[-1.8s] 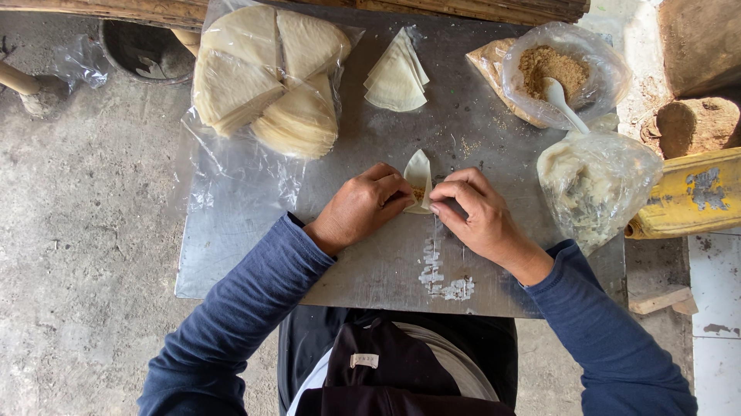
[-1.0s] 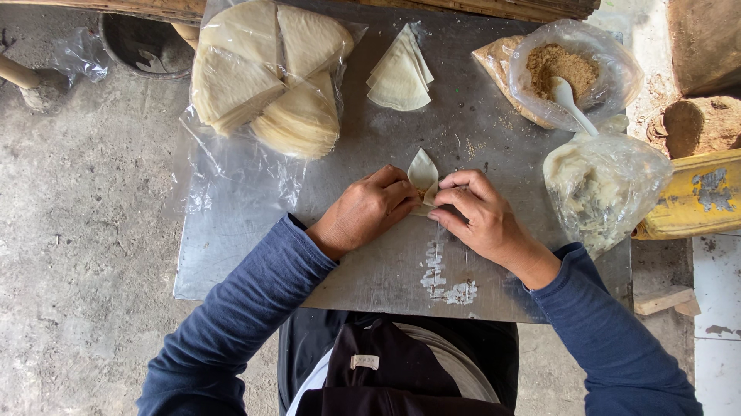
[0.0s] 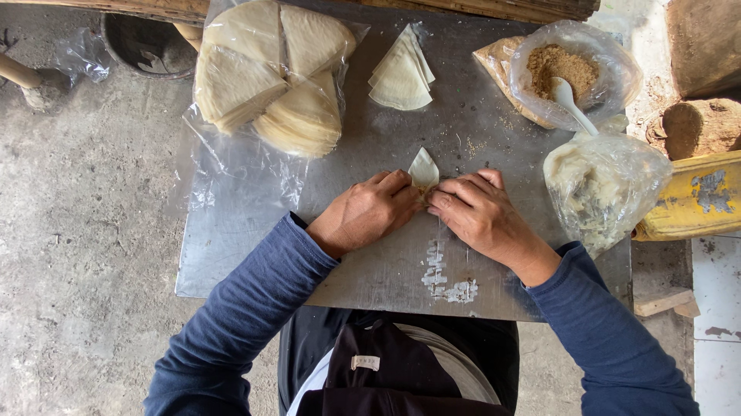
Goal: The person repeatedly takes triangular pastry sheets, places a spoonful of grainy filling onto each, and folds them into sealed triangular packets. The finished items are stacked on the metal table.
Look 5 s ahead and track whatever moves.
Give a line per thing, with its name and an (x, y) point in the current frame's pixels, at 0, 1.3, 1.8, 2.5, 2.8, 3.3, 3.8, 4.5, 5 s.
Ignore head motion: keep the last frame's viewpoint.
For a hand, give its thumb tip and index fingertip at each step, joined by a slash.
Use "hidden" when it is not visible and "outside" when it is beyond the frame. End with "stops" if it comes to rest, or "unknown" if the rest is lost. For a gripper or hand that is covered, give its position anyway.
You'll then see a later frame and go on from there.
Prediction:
triangular pastry sheet: (424, 177) (425, 181) (424, 178) (425, 174) (422, 177) (422, 176) (423, 171) (424, 164) (420, 155)
left hand: (414, 210)/(416, 195) (413, 199)/(412, 188) (415, 196)/(406, 188) (416, 187)/(410, 178) (412, 186)/(406, 179) (412, 184)/(408, 174) (406, 174)/(410, 164) (397, 177)/(415, 157) (398, 169)/(410, 141)
right hand: (433, 212)/(430, 199) (429, 207)/(428, 199) (423, 204)/(427, 193) (423, 195)/(428, 188) (423, 197)/(427, 182) (428, 193)/(431, 178) (430, 183)/(431, 175) (432, 170)/(431, 158) (421, 177)/(426, 141)

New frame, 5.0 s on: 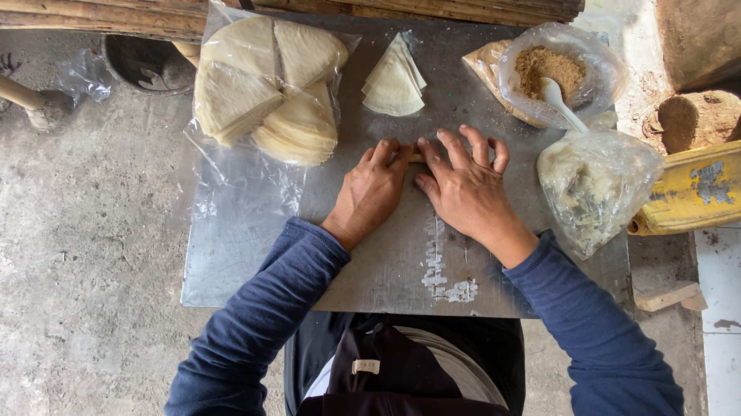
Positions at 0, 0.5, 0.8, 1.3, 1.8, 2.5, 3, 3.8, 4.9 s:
triangular pastry sheet: (417, 158) (423, 155) (423, 152) (451, 364) hidden hidden hidden hidden hidden
triangular pastry sheet: hidden hidden hidden hidden (396, 81) (397, 146) (401, 168) (411, 210) (411, 209)
white plastic spoon: (560, 104) (560, 104) (560, 104) (560, 104) (560, 104) (560, 104) (555, 102) (566, 98) (423, 217)
left hand: (396, 172)/(406, 145) (390, 170)/(401, 146) (393, 168)/(401, 143) (375, 140)/(370, 117) (378, 95)/(364, 89) (378, 141)/(375, 137) (390, 167)/(392, 162) (388, 213)/(385, 204) (384, 220)/(381, 212)
right hand: (418, 179)/(422, 145) (430, 172)/(433, 129) (430, 160)/(431, 149) (462, 367)/(460, 363) (433, 295)/(432, 289) (514, 243)/(515, 214) (551, 120)/(565, 110) (588, 101)/(582, 105) (451, 225)/(445, 213)

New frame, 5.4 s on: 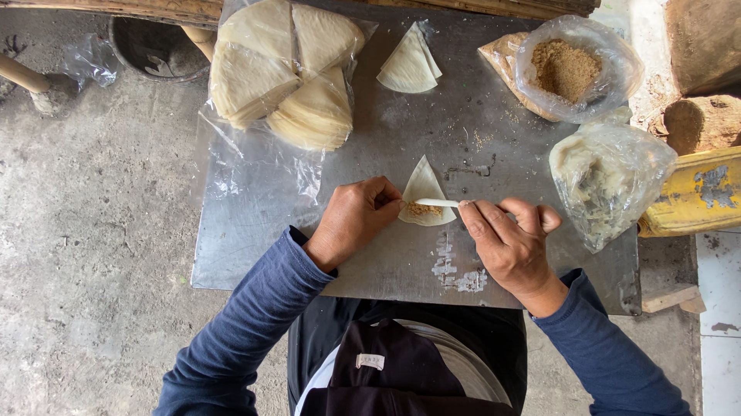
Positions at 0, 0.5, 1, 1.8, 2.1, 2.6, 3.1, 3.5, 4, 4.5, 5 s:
triangular pastry sheet: (425, 196) (425, 197) (428, 196) (423, 189) (423, 186) (423, 185) (426, 184) (427, 185) (428, 176) stops
white plastic spoon: (442, 203) (519, 151) (568, 88) stops
left hand: (397, 205)/(394, 198) (401, 204)/(396, 193) (400, 203)/(400, 192) (409, 215)/(410, 205) (411, 217)/(412, 207) (412, 232)/(418, 206) (417, 231)/(421, 205) (417, 202)/(417, 191) (416, 192)/(415, 183) (414, 197)/(412, 190) (415, 190)/(410, 182)
right hand: (464, 215)/(461, 203) (548, 164)/(545, 169) (530, 131)/(535, 114) (438, 217)/(429, 209) (426, 221)/(425, 211) (431, 229)/(427, 214) (434, 216)/(430, 207) (436, 201)/(436, 196) (427, 209)/(428, 198) (426, 208)/(432, 197) (425, 200)/(424, 189)

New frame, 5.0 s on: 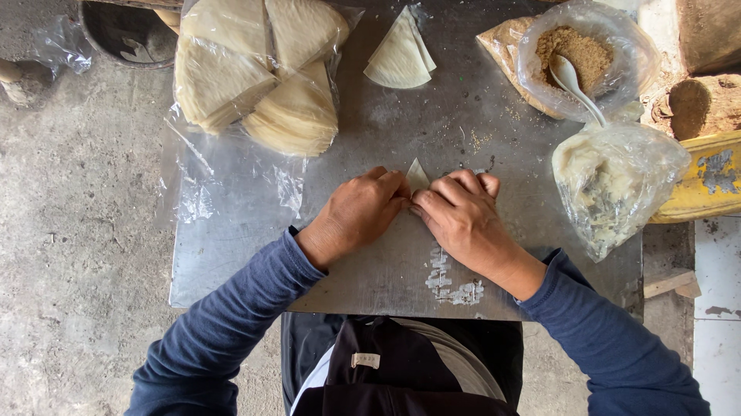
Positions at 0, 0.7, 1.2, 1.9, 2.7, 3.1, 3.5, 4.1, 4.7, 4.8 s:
triangular pastry sheet: (416, 181) (415, 180) (415, 177) (410, 162) (418, 152) (420, 136) (421, 190) hidden hidden hidden
triangular pastry sheet: hidden hidden hidden hidden hidden hidden hidden (398, 65) (418, 52) (423, 54)
left hand: (405, 200)/(400, 191) (406, 199)/(403, 187) (408, 192)/(401, 180) (388, 177)/(399, 150) (382, 169)/(393, 142) (382, 166)/(390, 142) (379, 163)/(386, 142) (360, 102)/(354, 65) (405, 36)/(384, 44) (419, 25)/(403, 39)
right hand: (416, 212)/(415, 200) (414, 202)/(417, 192) (416, 196)/(418, 183) (405, 180)/(422, 138) (413, 179)/(424, 119) (423, 157)/(424, 128) (433, 195)/(435, 192) (452, 288)/(448, 288) (452, 293)/(457, 287) (456, 313)/(461, 309)

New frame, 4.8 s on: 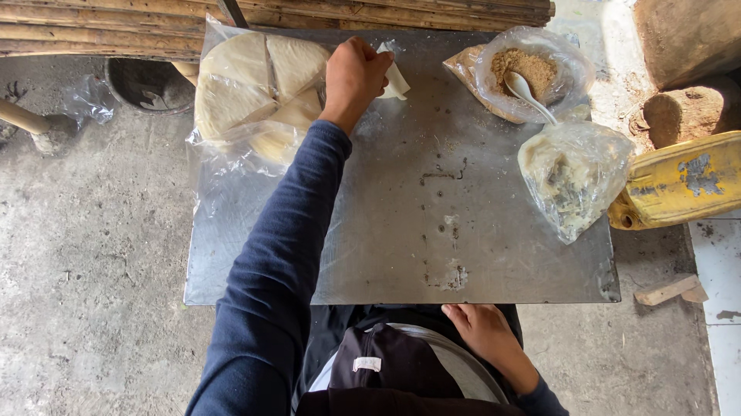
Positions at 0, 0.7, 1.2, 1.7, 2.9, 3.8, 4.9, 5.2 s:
triangular pastry sheet: (393, 76) (397, 171) (387, 187) (388, 182) (389, 185) (396, 187) (399, 191) (397, 195)
left hand: (387, 55)/(376, 67) (381, 174)/(365, 164) (371, 193)/(361, 190) (373, 191)/(365, 186) (374, 194)/(363, 175) (369, 193)/(361, 179) (377, 194)/(369, 193) (376, 200)/(368, 193)
right hand: (447, 308)/(453, 305) (545, 121)/(555, 111) (584, 209)/(558, 188) (573, 224)/(556, 206) (418, 176)/(390, 152) (467, 150)/(441, 133) (541, 107)/(539, 94) (554, 108)/(549, 97)

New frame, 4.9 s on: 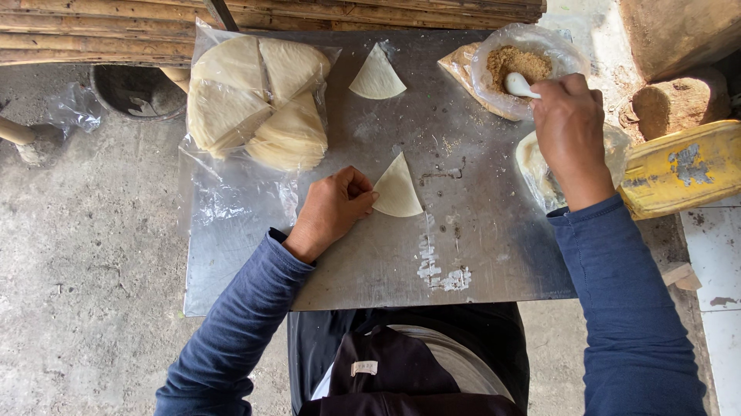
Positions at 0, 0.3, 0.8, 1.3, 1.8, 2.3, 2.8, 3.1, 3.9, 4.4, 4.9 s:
white plastic spoon: (527, 89) (528, 84) (530, 92) (493, 122) (407, 198) (408, 202) (517, 104) (526, 83) stops
left hand: (376, 194)/(367, 193) (374, 200)/(366, 194) (374, 204)/(365, 197) (373, 206)/(364, 195) (370, 207)/(362, 191) (368, 206)/(362, 194) (373, 197)/(366, 188) (375, 199)/(372, 192) (383, 207)/(375, 197) (382, 212)/(383, 202) (386, 220)/(386, 205)
right hand: (538, 100)/(537, 87) (552, 101)/(546, 90) (550, 90)/(547, 97) (524, 131)/(514, 129) (437, 217)/(427, 199) (439, 221)/(432, 207) (551, 137)/(551, 138) (542, 103)/(542, 84) (401, 215)/(398, 202) (402, 217)/(399, 207) (401, 228)/(399, 207)

